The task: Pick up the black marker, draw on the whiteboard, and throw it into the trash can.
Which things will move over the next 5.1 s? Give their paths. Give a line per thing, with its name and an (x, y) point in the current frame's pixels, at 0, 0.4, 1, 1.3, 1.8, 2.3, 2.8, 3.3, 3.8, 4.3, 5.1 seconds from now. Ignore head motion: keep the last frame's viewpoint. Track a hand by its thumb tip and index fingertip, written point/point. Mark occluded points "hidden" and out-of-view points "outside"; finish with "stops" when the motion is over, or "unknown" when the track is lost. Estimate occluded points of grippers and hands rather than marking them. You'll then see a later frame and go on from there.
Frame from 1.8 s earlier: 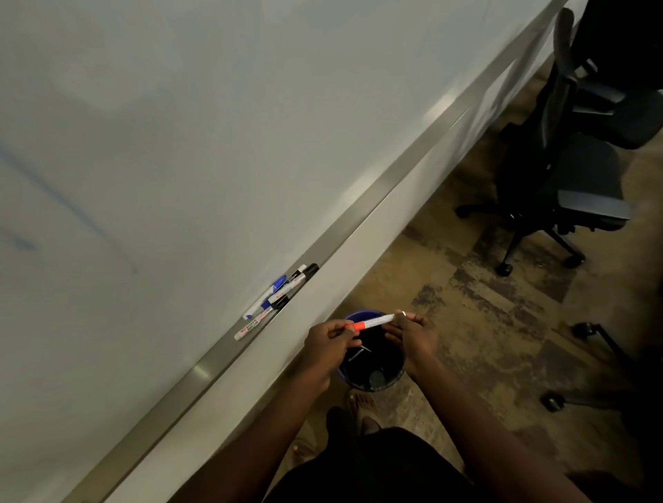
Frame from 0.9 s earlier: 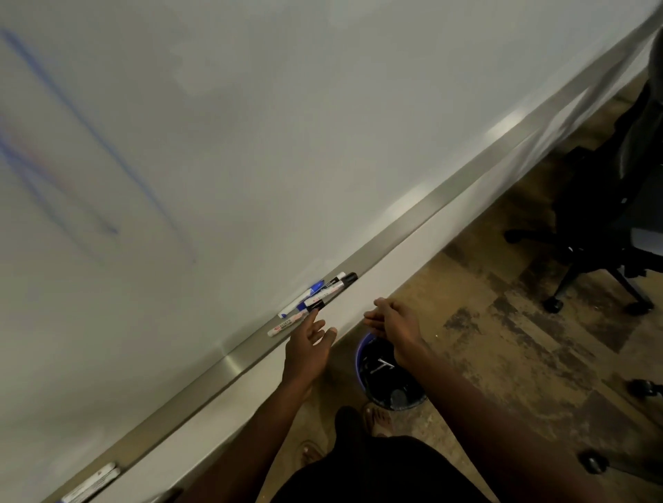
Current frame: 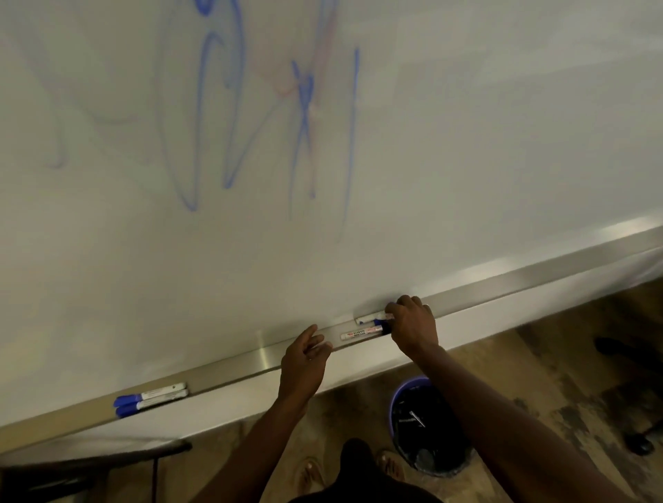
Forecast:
white marker with black cap: (387, 316) (354, 305) (332, 282) (320, 285) (376, 218) (271, 199) (203, 184) (249, 208) (284, 282) (288, 260) (330, 276)
left hand: (328, 344)/(317, 325) (335, 336)/(326, 313) (304, 313)/(309, 314) (265, 305)/(271, 309) (121, 299)/(142, 315) outside outside outside outside (192, 268)/(159, 238) (267, 280)/(273, 264)
right hand: (391, 318)/(387, 311) (360, 295)/(359, 286) (299, 291)/(305, 307) (279, 287)/(290, 299) (302, 213)/(322, 235) (200, 204)/(190, 169) (137, 157)/(158, 159) (189, 173)/(199, 181) (253, 275)/(251, 263) (252, 256)/(236, 251) (318, 259)/(302, 280)

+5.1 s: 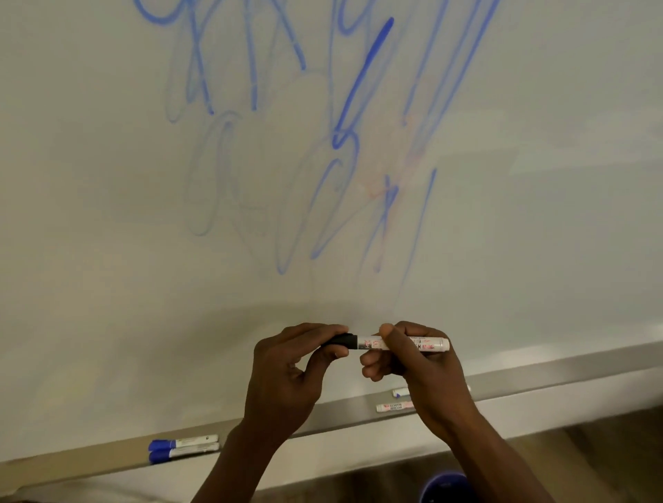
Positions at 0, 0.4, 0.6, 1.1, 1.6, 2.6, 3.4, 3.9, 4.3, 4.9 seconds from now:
white marker with black cap: (386, 343) (424, 352) (432, 361) (477, 421) (516, 500) hidden hidden hidden hidden hidden
white marker with black cap: (399, 407) (399, 407) (399, 407) (399, 407) (399, 407) (399, 407) (399, 407) (396, 413) (359, 390) (349, 358)
left hand: (340, 341)/(344, 327) (383, 344)/(384, 331) (398, 356)/(400, 340) (443, 414)/(450, 392) (487, 483)/(487, 469) (444, 460)/(432, 433) (357, 429)/(347, 408) (341, 439)/(334, 417) (348, 429)/(344, 404) (332, 372)/(337, 368)
right hand: (387, 328)/(369, 344) (426, 334)/(403, 348) (438, 348)/(416, 356) (512, 439)/(504, 433) outside (553, 475)/(542, 476) (419, 417)/(412, 396) (407, 414)/(400, 404) (350, 407)/(351, 402) (341, 360)/(340, 362)

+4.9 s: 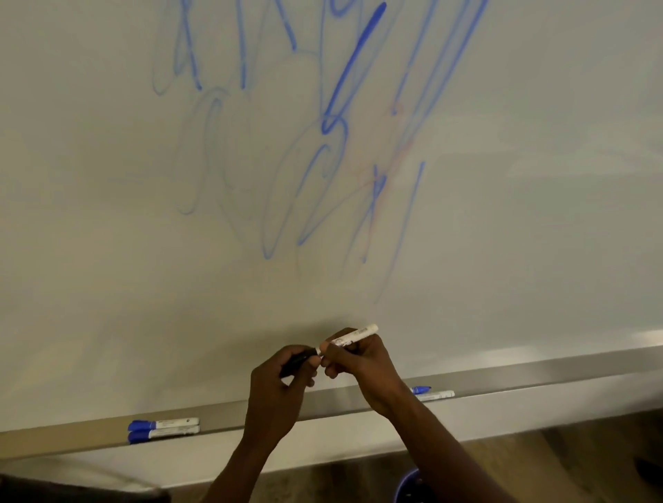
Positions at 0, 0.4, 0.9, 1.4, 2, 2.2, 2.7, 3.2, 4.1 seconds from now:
white marker with black cap: (331, 346) (337, 346) (419, 304) (382, 272) (294, 214) (308, 248) (311, 282) (428, 245) (357, 319)
left hand: (313, 360)/(319, 355) (309, 349)/(314, 357) (209, 322)/(224, 332) (185, 266)/(171, 249) (142, 181)/(104, 140) (142, 182)/(105, 141) (142, 184)/(103, 144) (140, 193)/(102, 152) (198, 250)/(177, 214)
right hand: (323, 347)/(322, 349) (322, 336)/(328, 348) (382, 292)/(396, 315) (350, 270)/(348, 256) (278, 201)/(276, 177) (288, 227)/(284, 211) (292, 269)/(288, 250) (420, 232)/(424, 222) (343, 311)/(338, 299)

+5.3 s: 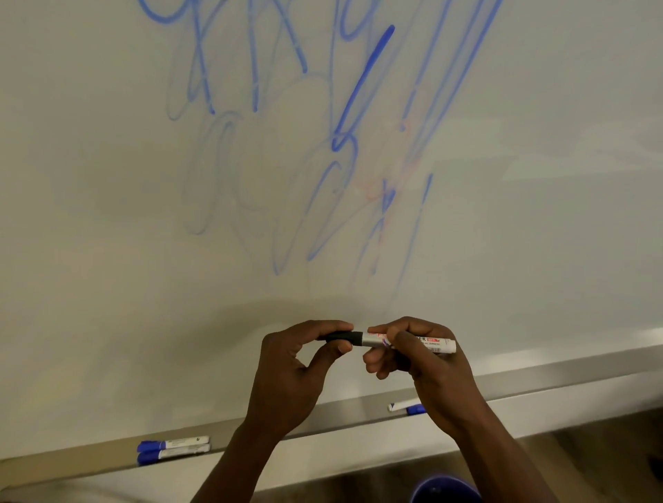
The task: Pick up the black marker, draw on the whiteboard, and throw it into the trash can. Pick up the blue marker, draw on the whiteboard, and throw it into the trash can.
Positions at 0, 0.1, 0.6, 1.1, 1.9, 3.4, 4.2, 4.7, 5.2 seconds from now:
white marker with black cap: (388, 341) (391, 342) (402, 362) (445, 379) outside hidden hidden hidden hidden
blue marker with black label: (420, 409) (420, 409) (420, 409) (420, 409) (420, 409) (434, 406) (383, 411) (372, 375) (377, 369)
left hand: (346, 340)/(351, 325) (349, 339)/(353, 327) (366, 364)/(370, 351) (411, 380)/(414, 364) (489, 491)/(493, 481) (377, 426)/(372, 407) (362, 404)/(366, 401) (339, 353)/(350, 355) (344, 352)/(357, 351)
right hand: (388, 325)/(371, 330) (392, 328)/(371, 333) (403, 348)/(382, 351) (473, 384)/(465, 375) outside (440, 411)/(439, 398) (385, 420)/(382, 420) (386, 391)/(371, 366) (374, 364)/(361, 354)

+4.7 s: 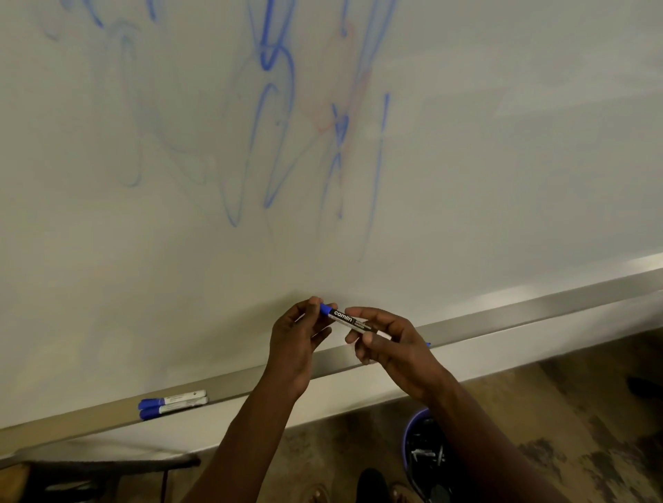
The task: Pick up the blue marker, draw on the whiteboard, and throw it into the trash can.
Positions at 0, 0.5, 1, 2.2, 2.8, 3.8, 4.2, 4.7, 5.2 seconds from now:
blue marker with black label: (350, 322) (354, 315) (384, 320) (402, 53) (435, 32) (442, 176) (445, 181) (466, 173) (487, 192)
left hand: (316, 303)/(327, 304) (317, 301)/(330, 299) (230, 271)/(240, 273) (140, 99)/(87, 46) (144, 109)/(98, 61) (158, 131)/(101, 67) (155, 130)/(109, 71) (306, 147)/(300, 101) (327, 155)/(320, 114)
right hand: (361, 335)/(347, 313) (346, 310)/(333, 302) (359, 316)/(354, 305) (375, 5)/outside outside (433, 128)/(430, 126) (443, 139)/(446, 130) (466, 132)/(468, 126) (488, 158)/(487, 152)

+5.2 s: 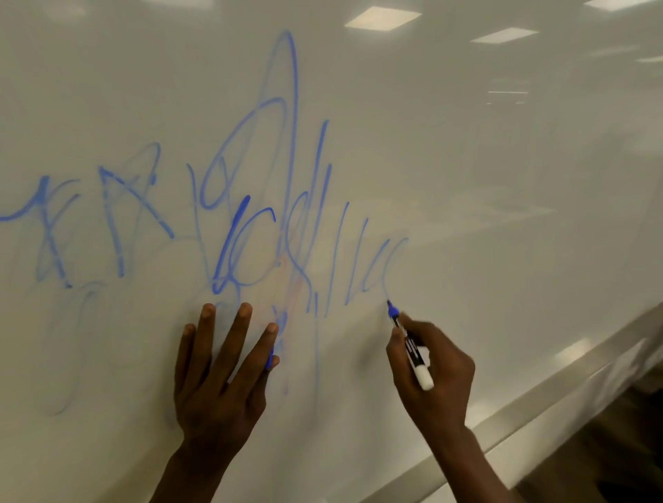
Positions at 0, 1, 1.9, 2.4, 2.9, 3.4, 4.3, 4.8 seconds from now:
blue marker with black label: (409, 345) (378, 394) (397, 383) (414, 378) (448, 348) (472, 175) (350, 329) (350, 359)
left hand: (270, 347)/(262, 317) (262, 385)/(253, 359) (275, 418)/(266, 393) (284, 423)/(275, 399) (280, 411)/(270, 388) (285, 395)/(277, 374) (238, 352)/(238, 336) (267, 362)/(263, 340)
right hand: (400, 332)/(399, 325) (364, 382)/(362, 370) (388, 376)/(386, 363) (405, 368)/(402, 358) (437, 334)/(434, 325) (461, 161)/(455, 158) (332, 316)/(313, 312) (339, 345)/(314, 337)

